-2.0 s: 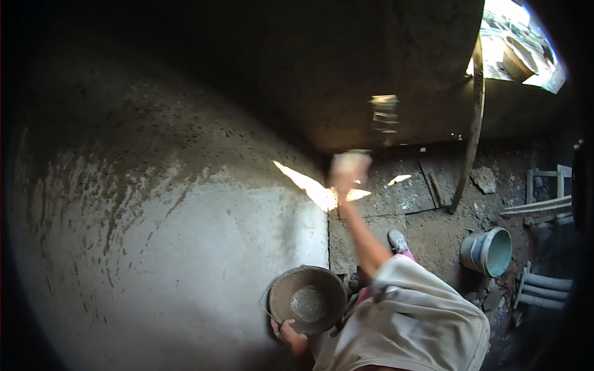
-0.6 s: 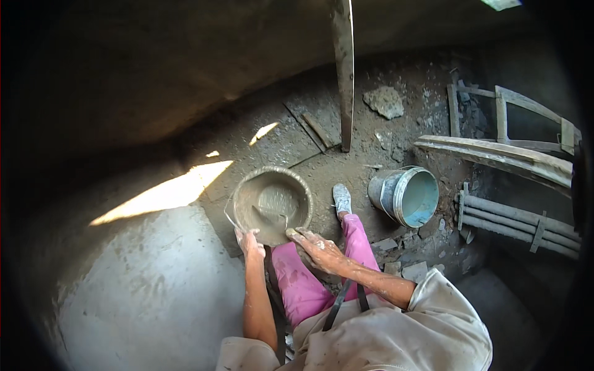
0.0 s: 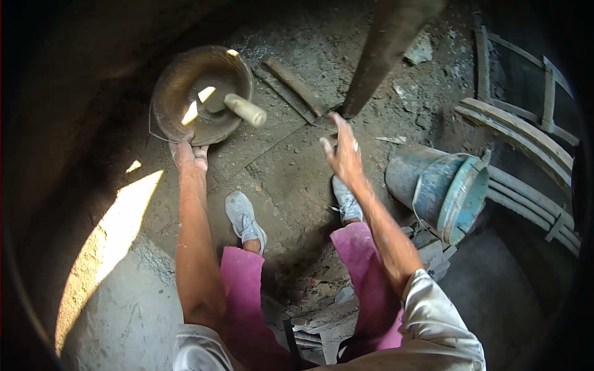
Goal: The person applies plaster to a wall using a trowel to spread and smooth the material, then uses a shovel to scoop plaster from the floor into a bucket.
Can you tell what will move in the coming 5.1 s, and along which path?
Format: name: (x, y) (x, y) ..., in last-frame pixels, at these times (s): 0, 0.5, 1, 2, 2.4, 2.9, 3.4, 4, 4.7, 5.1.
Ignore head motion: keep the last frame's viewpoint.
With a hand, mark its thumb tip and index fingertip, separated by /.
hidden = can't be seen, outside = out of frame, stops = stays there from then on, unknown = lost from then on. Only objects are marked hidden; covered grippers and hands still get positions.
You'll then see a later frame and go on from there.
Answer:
small brown mortar bucket: (202, 96) (185, 113) stops
long wooden plastering float: (290, 85) (291, 104) (293, 309) hidden hidden hidden hidden hidden hidden hidden
left hand: (191, 133)/(179, 129) (226, 307)/(215, 303) outside unknown
right hand: (316, 143)/(324, 116) (309, 136)/(323, 126) (307, 328)/(319, 300) unknown

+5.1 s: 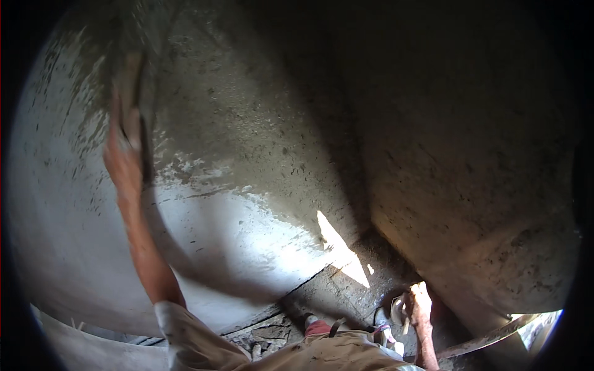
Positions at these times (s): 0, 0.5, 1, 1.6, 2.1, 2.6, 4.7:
long wooden plastering float: (139, 70) (263, 91) (177, 68) (311, 147) (329, 253) (313, 210) (264, 129)
left hand: (144, 107)/(122, 90) (253, 135)/(246, 103) (189, 110)/(158, 89) (300, 195)/(298, 171) (317, 275)/(317, 258) (332, 269)/(307, 242) (126, 216)/(104, 208)
right hand: (409, 290)/(409, 292) (373, 289)/(372, 279) (404, 289)/(405, 289) (385, 306)/(388, 299) (386, 323)/(390, 310) (323, 305)/(338, 275) (284, 192)/(303, 168)

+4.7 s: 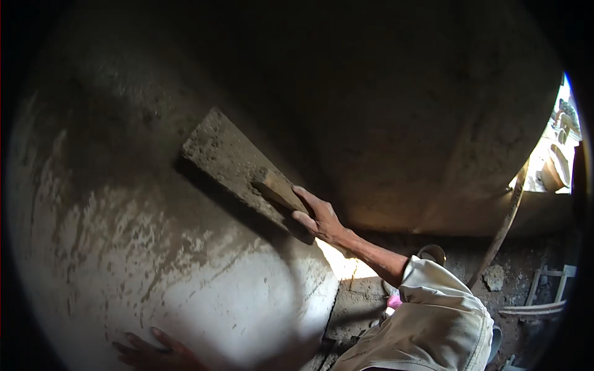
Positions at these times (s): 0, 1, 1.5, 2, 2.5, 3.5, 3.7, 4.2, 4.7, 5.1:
long wooden plastering float: (249, 174) (265, 91) (265, 71) (278, 112) (319, 168) (290, 172) (241, 201) (258, 188) (256, 190) (229, 143)
right hand: (298, 218)/(299, 190) (257, 79)/(267, 55) (241, 60)/(251, 33) (276, 107)/(283, 80) (328, 186)/(333, 168) (303, 206)/(310, 187) (272, 233)/(275, 209) (273, 225)/(284, 199) (268, 226)/(278, 201) (257, 179)/(266, 152)

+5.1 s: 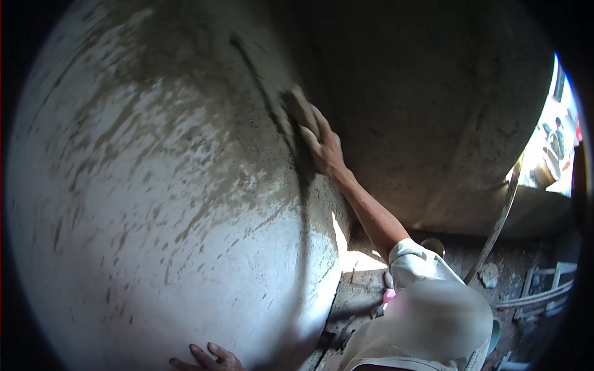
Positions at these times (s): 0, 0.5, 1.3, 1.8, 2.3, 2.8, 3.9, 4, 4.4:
long wooden plastering float: (280, 97) (264, 31) (265, 35) (264, 84) (301, 27) (274, 21) (253, 43) (291, 25) (320, 75)
left hand: (213, 343)/(188, 344) (201, 349)/(173, 357) (209, 323)/(180, 342) (213, 310)/(181, 326) (223, 321)/(193, 334) (214, 324)/(183, 337) (236, 323)/(210, 331) (239, 322)/(213, 328) (221, 325)/(194, 332)
right hand: (306, 134)/(315, 111) (283, 57)/(295, 29) (239, 4)/outside (292, 127)/(299, 96) (306, 47)/(316, 22) (289, 51)/(296, 27) (268, 68)/(275, 34) (273, 4)/outside (321, 90)/(334, 69)

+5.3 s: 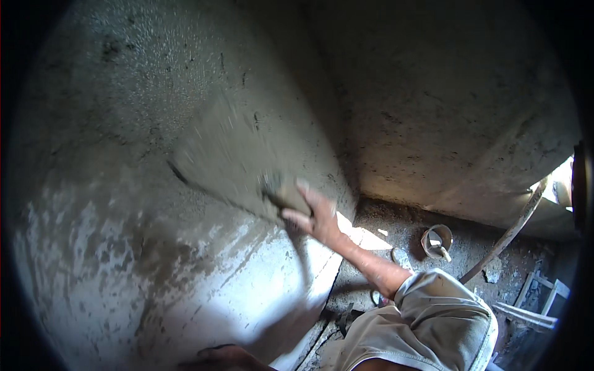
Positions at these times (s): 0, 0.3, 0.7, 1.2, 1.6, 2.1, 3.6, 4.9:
long wooden plastering float: (243, 167) (311, 255) (408, 182) (371, 140) (343, 34) hidden (370, 127) (285, 239)
left hand: (202, 351)/(176, 362) (205, 346)/(179, 353) (392, 274)/(370, 257) (393, 204)/(369, 194) (346, 78)/(325, 66) unknown
right hand: (284, 217)/(293, 182) (333, 282)/(340, 256) (389, 249)/(436, 217) (397, 237)/(425, 188) (524, 172)/(528, 156) unknown

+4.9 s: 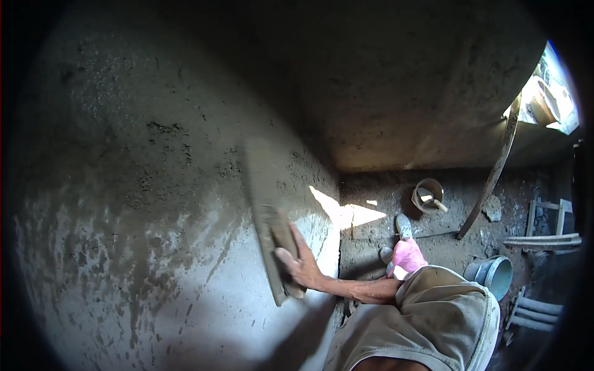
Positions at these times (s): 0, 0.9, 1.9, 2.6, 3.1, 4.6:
long wooden plastering float: (272, 223) (314, 175) (330, 198) (297, 184) (329, 218) (478, 213)
right hand: (280, 243)/(290, 214) (316, 187)/(327, 174) (328, 200)/(330, 202) (300, 201)/(312, 182) (327, 215)/(335, 211) (477, 212)/(484, 203)

